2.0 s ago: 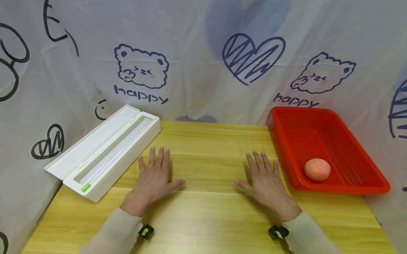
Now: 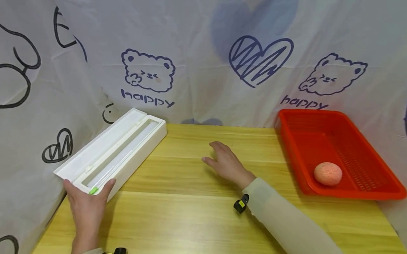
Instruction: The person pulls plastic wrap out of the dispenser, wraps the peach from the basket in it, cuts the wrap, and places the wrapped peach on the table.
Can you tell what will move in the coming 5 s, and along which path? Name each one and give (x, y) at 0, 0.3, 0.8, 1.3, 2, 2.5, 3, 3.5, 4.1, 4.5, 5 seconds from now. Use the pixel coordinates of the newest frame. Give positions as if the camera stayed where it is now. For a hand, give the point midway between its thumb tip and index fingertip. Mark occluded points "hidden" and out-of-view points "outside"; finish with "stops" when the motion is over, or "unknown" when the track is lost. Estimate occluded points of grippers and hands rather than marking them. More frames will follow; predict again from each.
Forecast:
white plastic wrap dispenser: (119, 155) (119, 155) (120, 155) (152, 155) (166, 155) (174, 154) (188, 152) (210, 144) (220, 138) stops
left hand: (93, 176) (93, 175) (95, 176) (121, 171) (130, 168) (138, 159) (151, 153) (175, 142) (185, 135) (186, 133) (185, 137)
right hand: (205, 149) (201, 149) (193, 144) (202, 138) (206, 137) (218, 141) (231, 143) (250, 141) (257, 137) (258, 136) (254, 140)

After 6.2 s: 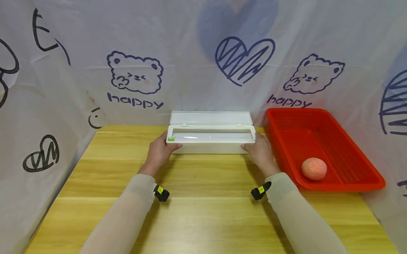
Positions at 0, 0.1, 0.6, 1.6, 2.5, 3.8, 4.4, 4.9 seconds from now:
left hand: (176, 136) (176, 136) (176, 136) (169, 135) (180, 135) (178, 133) (177, 130) (177, 127)

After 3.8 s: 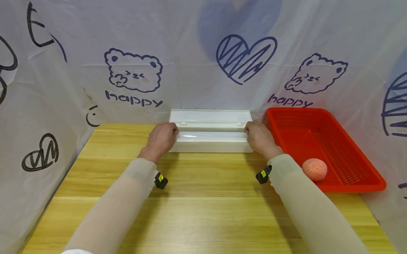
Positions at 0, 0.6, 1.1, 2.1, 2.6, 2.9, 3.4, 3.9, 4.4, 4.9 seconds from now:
clear plastic wrap sheet: (212, 135) (211, 135) (211, 134) (210, 132) (211, 133) (211, 132) (212, 128) (213, 123) (215, 121) (217, 120)
left hand: (178, 132) (177, 129) (176, 127) (174, 124) (174, 123) (175, 123) (173, 121) (171, 113) (170, 105) (166, 105)
right hand: (244, 132) (238, 136) (241, 134) (240, 130) (244, 134) (245, 131) (249, 121) (255, 114) (265, 104) (278, 102)

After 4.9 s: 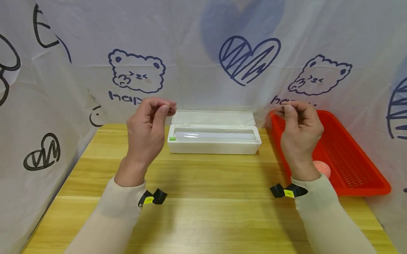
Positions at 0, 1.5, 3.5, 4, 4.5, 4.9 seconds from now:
clear plastic wrap sheet: (219, 121) (228, 140) (217, 192) (216, 199) stops
left hand: (169, 106) (155, 149) (160, 252) outside (171, 245) (187, 230)
right hand: (281, 104) (328, 128) unknown

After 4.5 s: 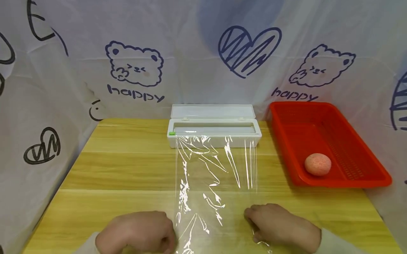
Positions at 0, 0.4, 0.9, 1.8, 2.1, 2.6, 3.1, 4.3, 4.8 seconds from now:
left hand: (171, 235) (187, 221) (182, 224) (180, 222) (180, 222) (180, 222) (180, 221) (187, 214) (186, 211)
right hand: (252, 228) (251, 228) (246, 212) (248, 211) (248, 210) (248, 210) (248, 209) (298, 144) unknown

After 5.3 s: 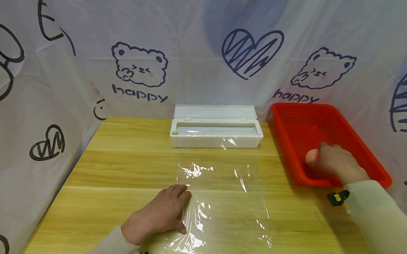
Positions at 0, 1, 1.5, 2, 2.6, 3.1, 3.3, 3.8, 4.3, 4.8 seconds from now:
clear plastic wrap sheet: (220, 193) (220, 193) (220, 193) (220, 193) (219, 191) (219, 190) (219, 189) (219, 186) (219, 183) (219, 180)
peach: hidden (229, 209) (221, 230) (221, 229) (222, 229) (221, 228) (221, 225) (221, 218) (220, 216) (221, 208)
left hand: (188, 209) (188, 208) (188, 208) (189, 235) (195, 238) (194, 235) (193, 230) (205, 223) (217, 212) (217, 199)

